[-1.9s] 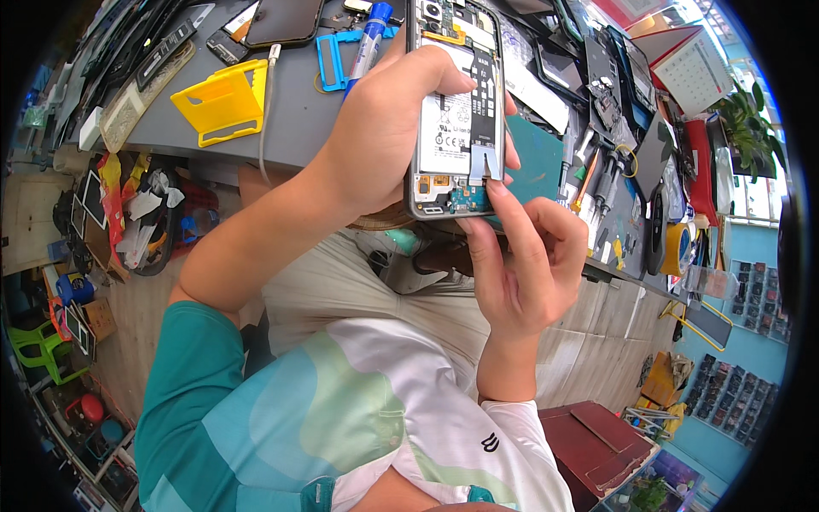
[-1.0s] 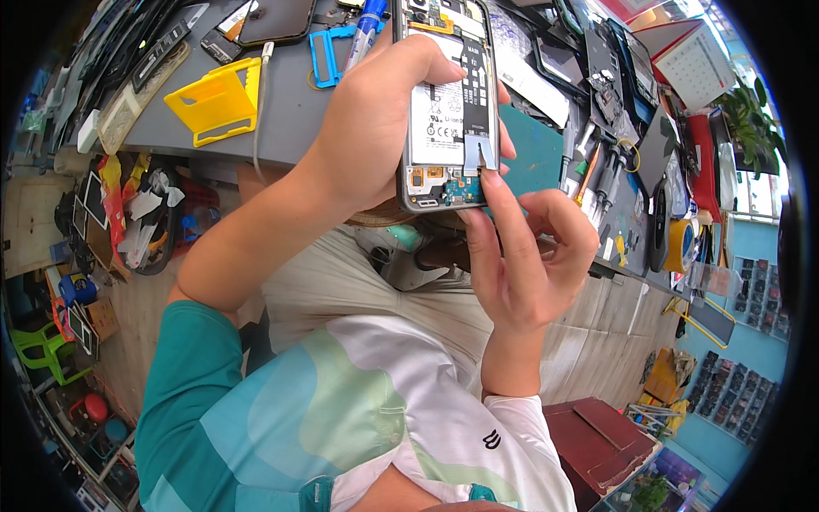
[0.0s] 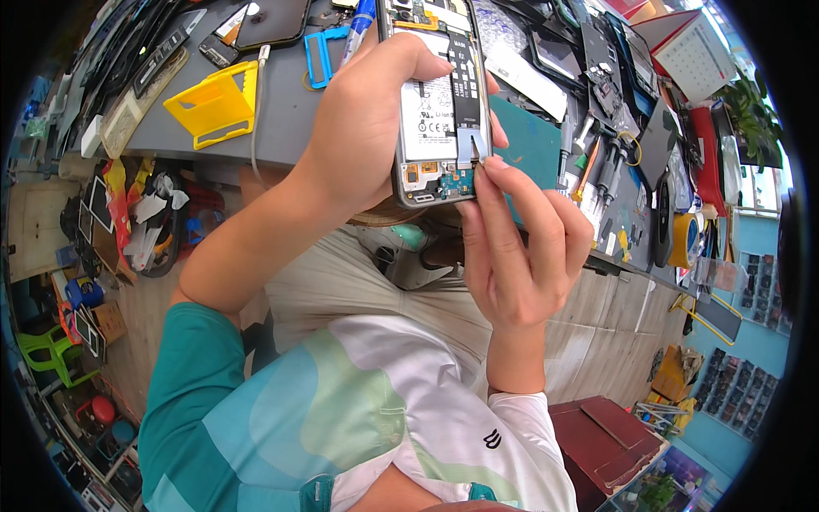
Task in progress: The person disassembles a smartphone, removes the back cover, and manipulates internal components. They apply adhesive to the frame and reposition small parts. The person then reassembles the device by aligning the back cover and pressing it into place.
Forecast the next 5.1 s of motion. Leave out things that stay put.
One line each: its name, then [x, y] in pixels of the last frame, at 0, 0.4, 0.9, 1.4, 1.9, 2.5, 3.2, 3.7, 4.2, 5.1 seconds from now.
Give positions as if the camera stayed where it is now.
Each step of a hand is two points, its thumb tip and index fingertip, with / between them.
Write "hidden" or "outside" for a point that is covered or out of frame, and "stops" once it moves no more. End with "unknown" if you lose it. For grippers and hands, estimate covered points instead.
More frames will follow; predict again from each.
left hand: [426, 51]/[494, 84] [425, 50]/[495, 82] [425, 50]/[495, 79] [427, 51]/[497, 80] [426, 52]/[492, 71] [435, 63]/[490, 72] [436, 63]/[491, 76] [436, 63]/[494, 75] [435, 65]/[492, 78] [433, 70]/[486, 82]
right hand: [473, 202]/[492, 171] [471, 193]/[480, 175] [468, 191]/[502, 192] [474, 191]/[503, 166] [477, 194]/[499, 162] [477, 197]/[497, 162] [478, 197]/[498, 162] [477, 201]/[494, 169] [469, 206]/[495, 166] [476, 206]/[488, 174]

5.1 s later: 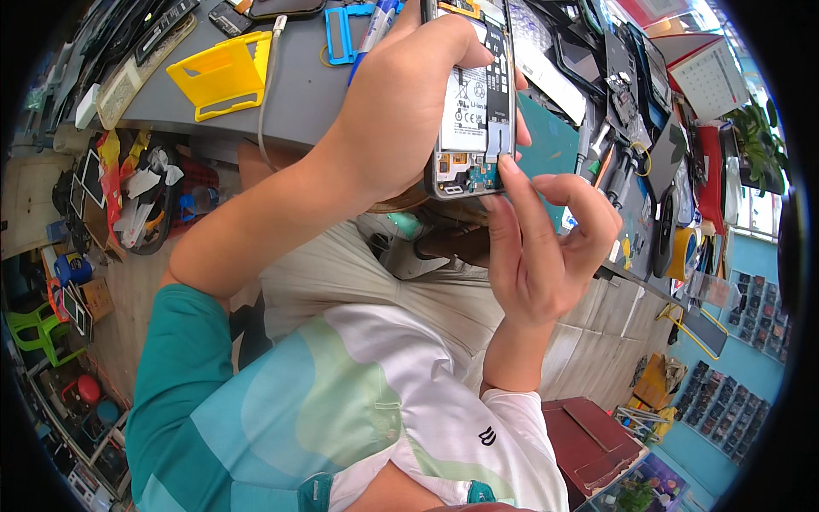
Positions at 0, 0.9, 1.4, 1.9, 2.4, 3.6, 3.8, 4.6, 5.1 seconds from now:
opened smartphone: [471, 84] [468, 74] [469, 73] [460, 74] [450, 63] [474, 148] [463, 147] [474, 148] [474, 148]
left hand: [464, 52]/[515, 71] [464, 39]/[520, 70] [465, 35]/[523, 70] [457, 29]/[518, 68] [455, 28]/[509, 45] [452, 175]/[457, 182] [441, 177]/[446, 189] [438, 304]/[444, 285] [461, 329]/[495, 302]
right hand: [491, 195]/[510, 164] [514, 185]/[570, 151] [499, 190]/[527, 164] [495, 200]/[543, 172] [501, 260]/[592, 194] [503, 233]/[561, 147] [500, 231]/[559, 148] [683, 264]/[693, 280] [697, 315]/[702, 303]

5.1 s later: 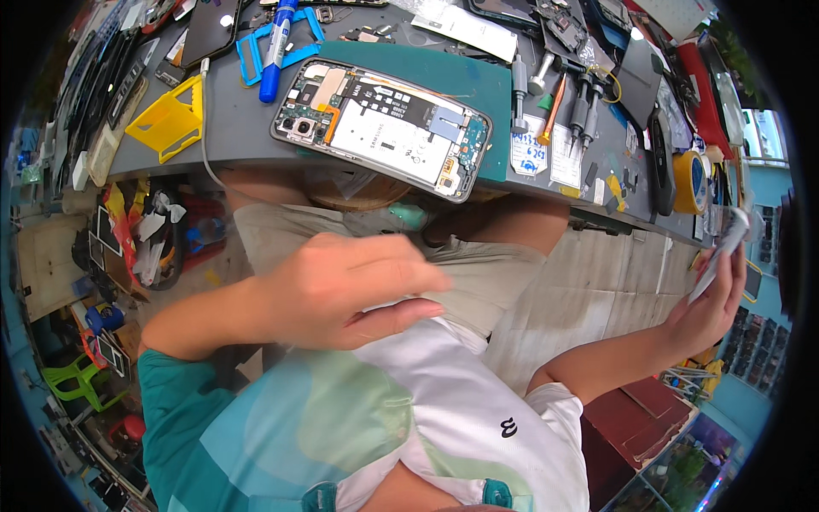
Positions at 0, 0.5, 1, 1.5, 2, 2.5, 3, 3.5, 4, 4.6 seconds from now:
white and blue glue tube: [728, 243] [535, 299] [620, 190] [571, 119] [560, 113] [559, 110] [558, 110] [563, 108] [593, 115] [596, 125]
white glue cap with pin: [697, 292] [447, 255] [415, 158] [424, 119] [401, 134] [387, 159] [384, 166] hidden hidden hidden
left hand: [423, 312]/[448, 277] [442, 273]/[463, 233] [426, 166]/[432, 148] [436, 132]/[442, 107] [416, 125]/[416, 122] [404, 129]/[401, 140] [400, 131]/[397, 143] [391, 146]/[395, 156] [389, 167]/[377, 173] [397, 169]/[380, 176]
right hand: [720, 255]/[724, 240] [571, 395]/[548, 283] [639, 207]/[606, 143] [560, 107]/[561, 96] [546, 102]/[552, 94] [550, 99]/[554, 95] [547, 98]/[551, 94] [551, 95]/[552, 92] [623, 110]/[591, 97] [641, 119]/[595, 95]

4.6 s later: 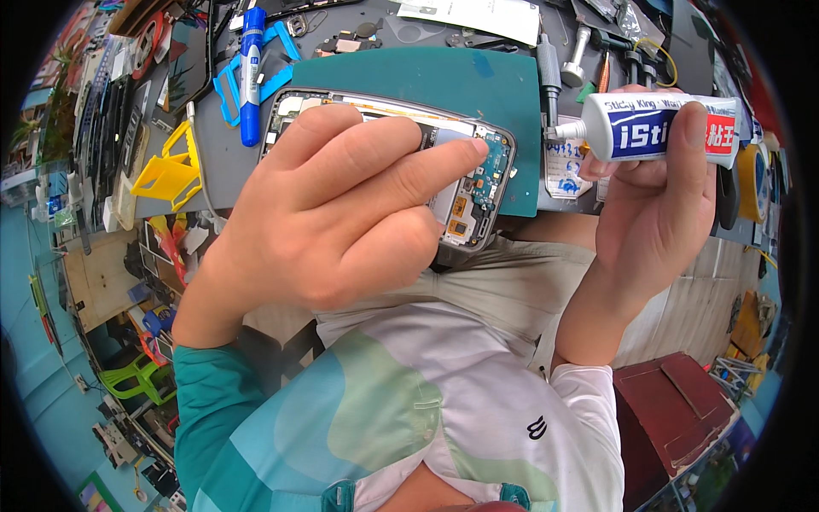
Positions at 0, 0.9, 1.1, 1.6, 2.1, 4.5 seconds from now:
white and blue glue tube: [653, 128] [656, 136] [659, 135] [601, 259] [571, 241] [578, 243]
left hand: [407, 204]/[376, 231] [411, 214]/[377, 224] [400, 211]/[392, 220] [386, 233]/[403, 223] [401, 243]/[421, 215] [409, 235]/[433, 209]
right hand: [708, 123]/[649, 86] [700, 128]/[646, 87] [708, 140]/[649, 87] [554, 307]/[604, 199] [517, 277]/[565, 196] [511, 267]/[565, 197]

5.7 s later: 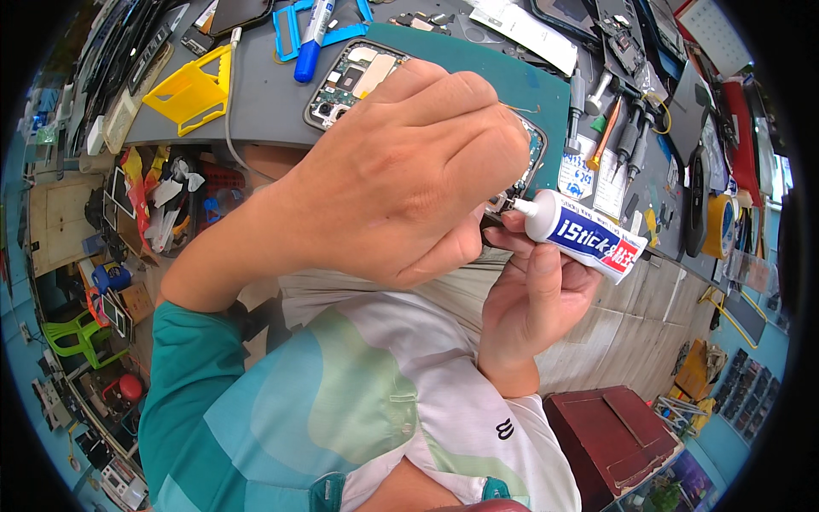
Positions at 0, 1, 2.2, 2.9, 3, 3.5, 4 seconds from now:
white and blue glue tube: [582, 234] [588, 257] [587, 250] [586, 250] [586, 250] [588, 253] [587, 264]
right hand: [538, 245]/[563, 198] [518, 259]/[588, 223] [519, 256]/[588, 220] [520, 256]/[580, 221] [520, 256]/[580, 221] [521, 256]/[586, 220] [511, 263]/[601, 234]

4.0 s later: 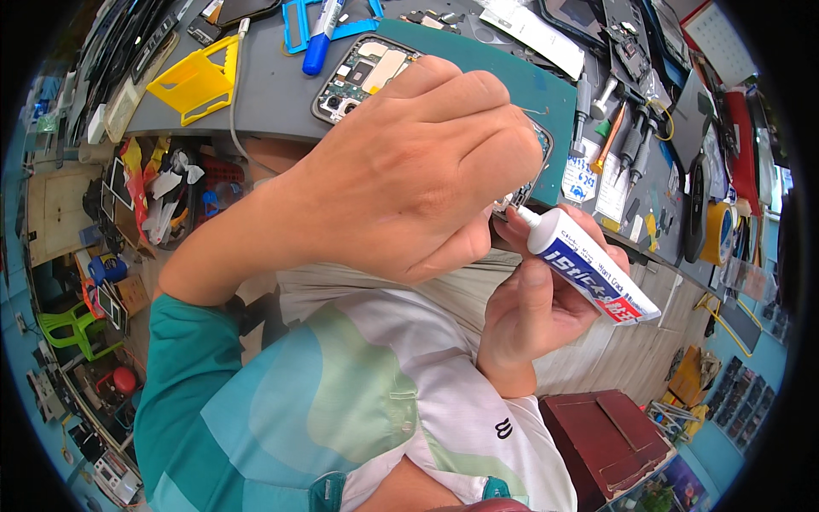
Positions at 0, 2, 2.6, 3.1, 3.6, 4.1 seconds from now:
left hand: [459, 193]/[494, 178] [475, 210]/[490, 185] [475, 203]/[492, 178] stops

